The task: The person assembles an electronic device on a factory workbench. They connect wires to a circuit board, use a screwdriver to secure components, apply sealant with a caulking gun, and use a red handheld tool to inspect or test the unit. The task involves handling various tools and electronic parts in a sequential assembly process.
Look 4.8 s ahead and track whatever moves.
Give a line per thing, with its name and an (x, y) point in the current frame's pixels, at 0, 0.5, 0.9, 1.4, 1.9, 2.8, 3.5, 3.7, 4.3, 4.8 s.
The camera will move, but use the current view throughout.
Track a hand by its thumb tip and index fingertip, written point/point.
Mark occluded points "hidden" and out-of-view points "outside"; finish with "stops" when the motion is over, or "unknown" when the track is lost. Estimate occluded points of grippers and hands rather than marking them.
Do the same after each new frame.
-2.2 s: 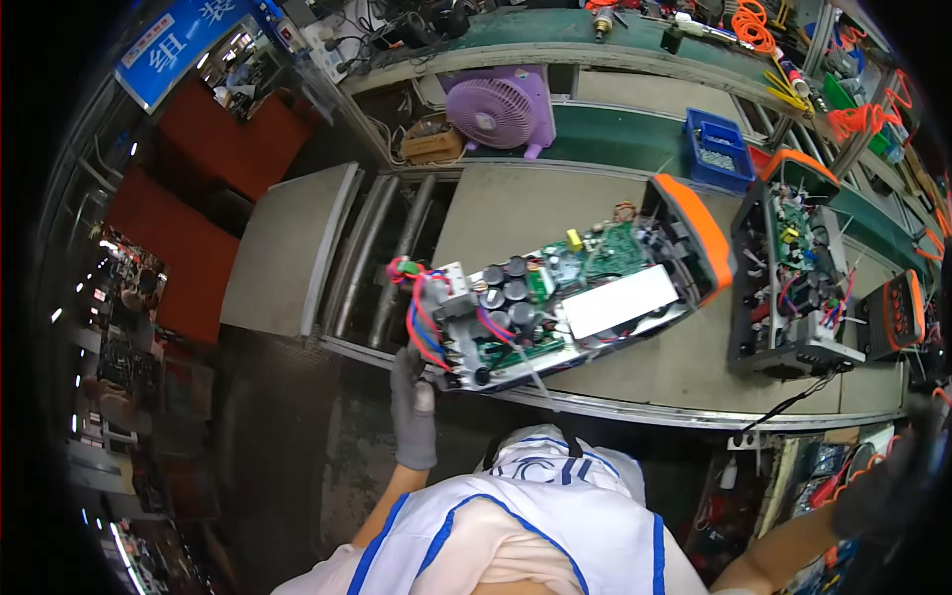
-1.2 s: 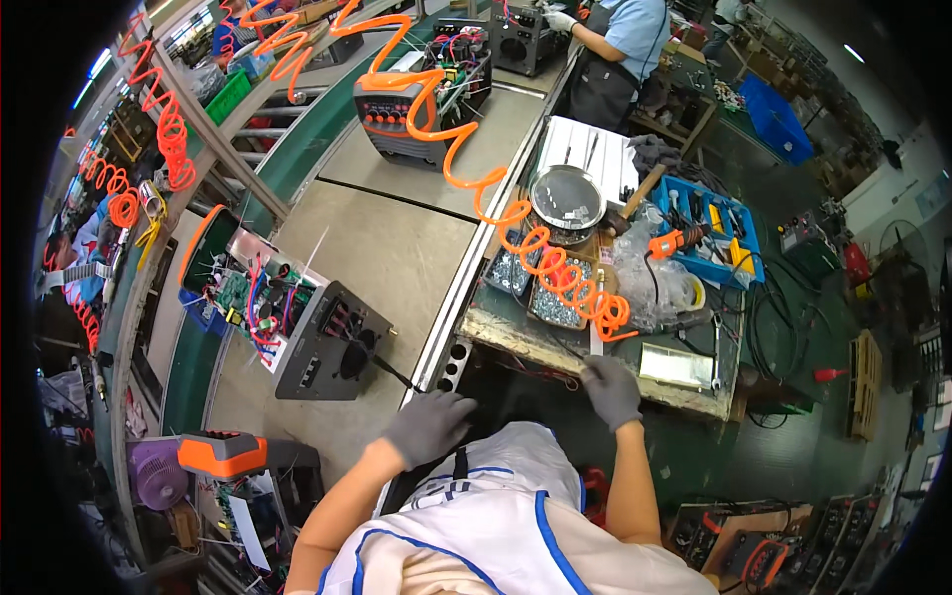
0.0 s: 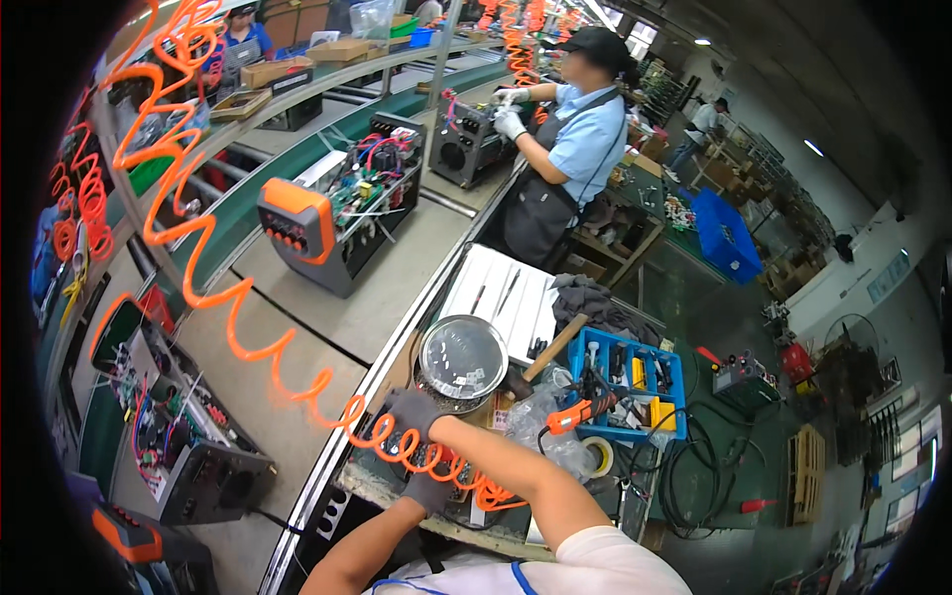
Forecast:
open welding machine with orange front trim: (149, 562) (149, 562) (149, 562) (149, 562) (172, 584) (165, 566) (173, 565) (171, 563) (168, 560) (175, 578)
left hand: (449, 484)/(455, 468) (440, 476)/(447, 462) (394, 539)/(400, 526) outside unknown
right hand: (392, 418)/(395, 408) (409, 396)/(407, 393) (439, 362)/(432, 372) outside unknown

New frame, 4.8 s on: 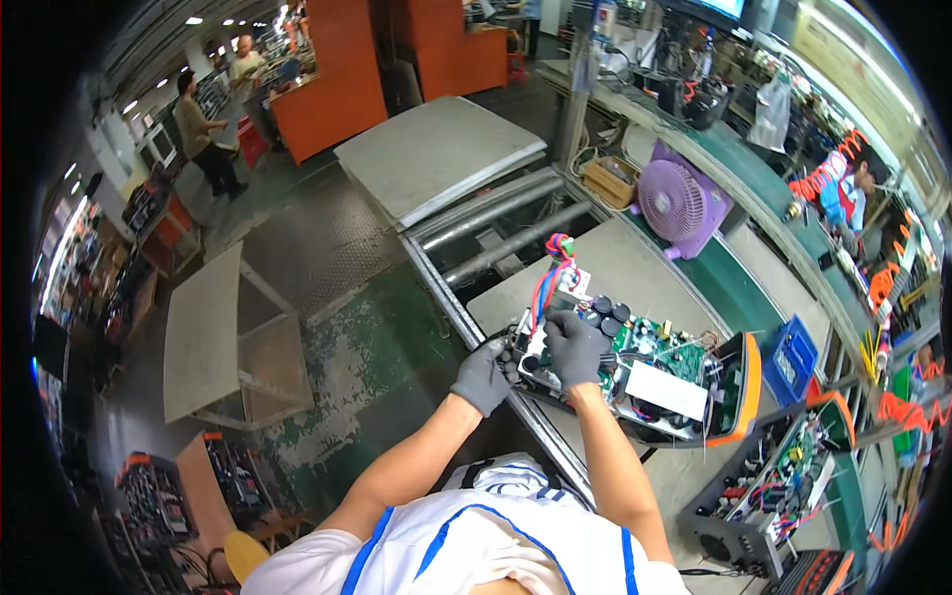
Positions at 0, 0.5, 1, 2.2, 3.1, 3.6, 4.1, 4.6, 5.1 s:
left hand: (499, 339)/(511, 341) (497, 341)/(508, 341) (498, 340)/(505, 345) (513, 387)/(522, 393) (500, 353)/(510, 342) (500, 353)/(507, 342) (487, 356)/(499, 346) (499, 374)/(509, 385) (515, 364)/(522, 386)
right hand: (550, 323)/(550, 317) (542, 323)/(544, 316) (542, 323)/(542, 319) (535, 395)/(540, 386) (536, 345)/(542, 341) (535, 340)/(544, 338) (549, 373)/(537, 349) (535, 380)/(534, 367) (526, 386)/(531, 375)

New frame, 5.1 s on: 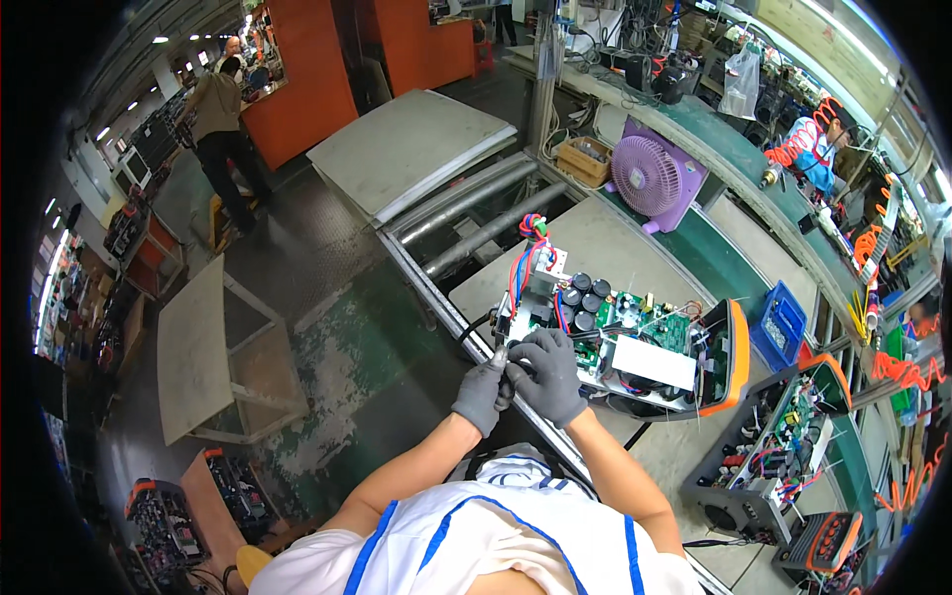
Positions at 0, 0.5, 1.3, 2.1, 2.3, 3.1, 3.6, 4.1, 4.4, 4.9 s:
left hand: (500, 347)/(509, 369) (477, 357)/(479, 338) (465, 347)/(471, 331) (467, 346)/(473, 330) (469, 346)/(476, 331) (472, 350)/(479, 335) (482, 370)/(487, 351) (498, 365)/(504, 342) (510, 337)/(485, 303) (517, 318)/(498, 295)
right hand: (513, 368)/(516, 356) (522, 317)/(528, 306) (513, 317)/(521, 306) (513, 310)/(521, 308) (513, 314)/(521, 310) (532, 329)/(525, 318) (519, 349)/(518, 336) (510, 371)/(515, 360) (536, 309)/(542, 303) (521, 303)/(527, 301)

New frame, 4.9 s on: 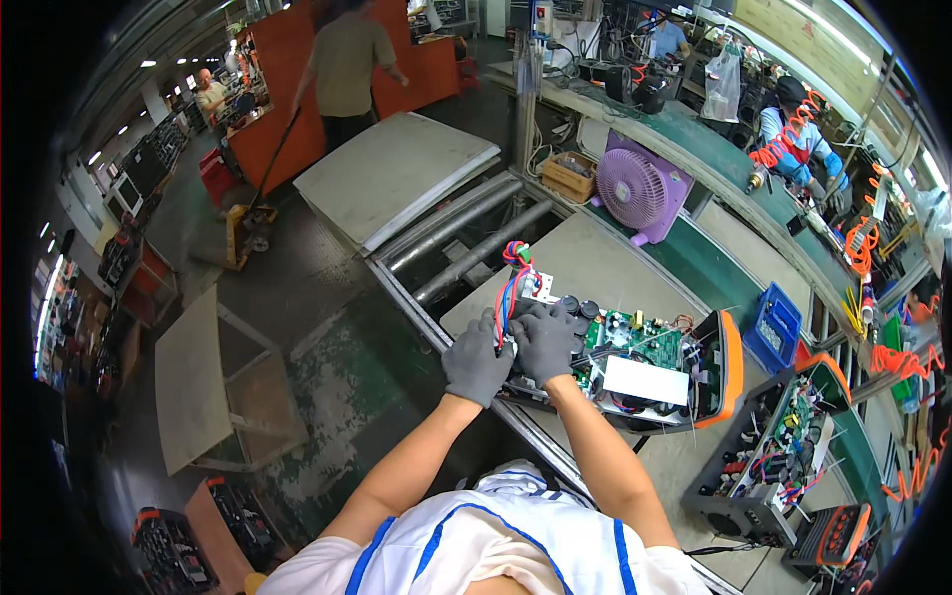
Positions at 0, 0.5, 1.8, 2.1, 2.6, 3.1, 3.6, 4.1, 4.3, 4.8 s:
open welding machine with orange front trim: (616, 363) (611, 355) (557, 366) (583, 356) (611, 360) stops
silver pneumatic screwdriver: hidden hidden (871, 320) (887, 359) (805, 384) (650, 376) (612, 344) (580, 341) stops
left hand: (509, 343)/(489, 321) (498, 343)/(484, 319) (465, 341)/(448, 331) (491, 336)/(464, 323) (700, 399)/(702, 364) (638, 347)/(649, 379) (525, 365)/(497, 346) (509, 346)/(490, 345) stops
right hand: (513, 327)/(520, 326) (520, 318)/(525, 303) (871, 340)/(876, 336) (885, 381)/(896, 378) (821, 450)/(819, 408) (675, 414)/(663, 364) (631, 377)/(606, 320) (605, 374)/(569, 333) (602, 371)/(564, 333) (604, 360)/(561, 333)

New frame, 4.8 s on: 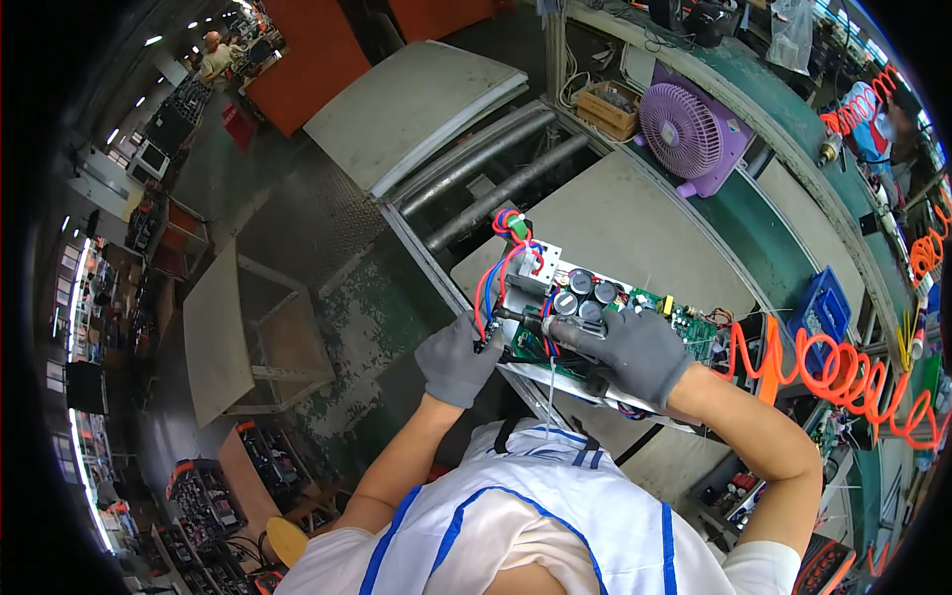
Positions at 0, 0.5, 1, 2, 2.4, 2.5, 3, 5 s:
silver pneumatic screwdriver: (576, 336) (575, 347) (572, 348) (567, 357) (576, 362) (571, 362) (565, 362) hidden
red and blue wire bundle with green ring: (500, 257) (500, 257) (500, 257) (500, 257) (500, 257) (500, 257) (500, 257) (517, 234)
left hand: (503, 331)/(477, 324) (496, 341)/(475, 319) (495, 339)/(477, 324) (493, 343)/(471, 314) (503, 354)/(478, 311) (500, 352)/(476, 312) (498, 348)/(477, 312) (525, 252)/(500, 223)
right hand: (610, 359)/(557, 327) (609, 371)/(558, 342) (605, 380)/(553, 344) (587, 394)/(555, 346) (609, 389)/(563, 357) (605, 388)/(557, 357) (591, 388)/(547, 358) (926, 350)/(934, 342)

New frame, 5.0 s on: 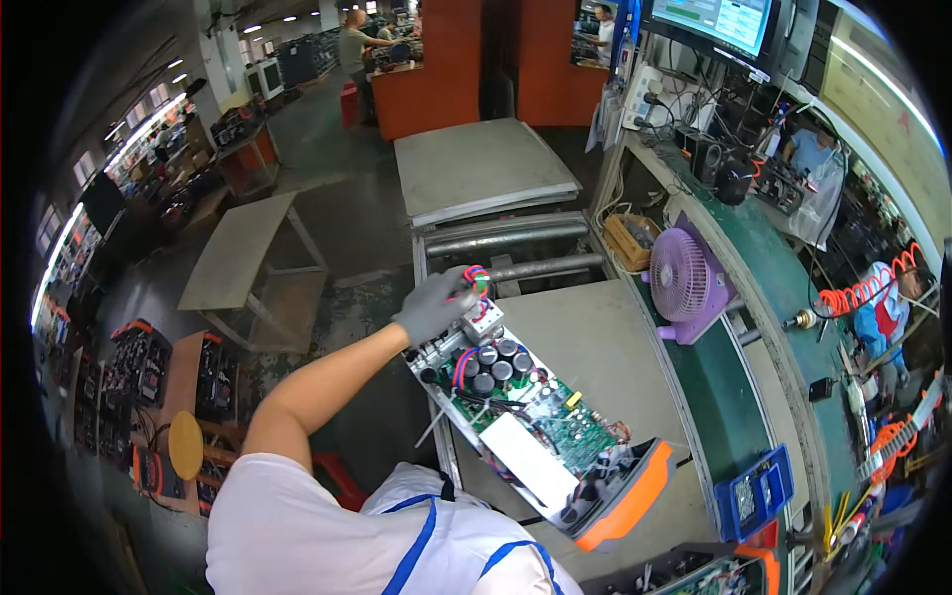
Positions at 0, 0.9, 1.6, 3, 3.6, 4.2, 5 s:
open welding machine with orange front trim: (535, 424) (516, 416) (522, 416) (526, 418) (525, 417) (532, 423) (532, 429)
red and blue wire bundle with green ring: (474, 283) (494, 332) (506, 340) (503, 356) (488, 355) stops
left hand: (478, 302)/(474, 276) (445, 352)/(463, 326) (443, 350)/(464, 336) (446, 359)/(466, 338) (449, 357)/(456, 323) (465, 347)/(469, 327) (456, 347)/(463, 340)
right hand: (858, 539)/(872, 533) (517, 321)/(535, 308) (527, 340)/(529, 329) (516, 334)/(520, 339) (489, 356)/(512, 338) (484, 354)/(522, 330) (503, 342)/(518, 340)

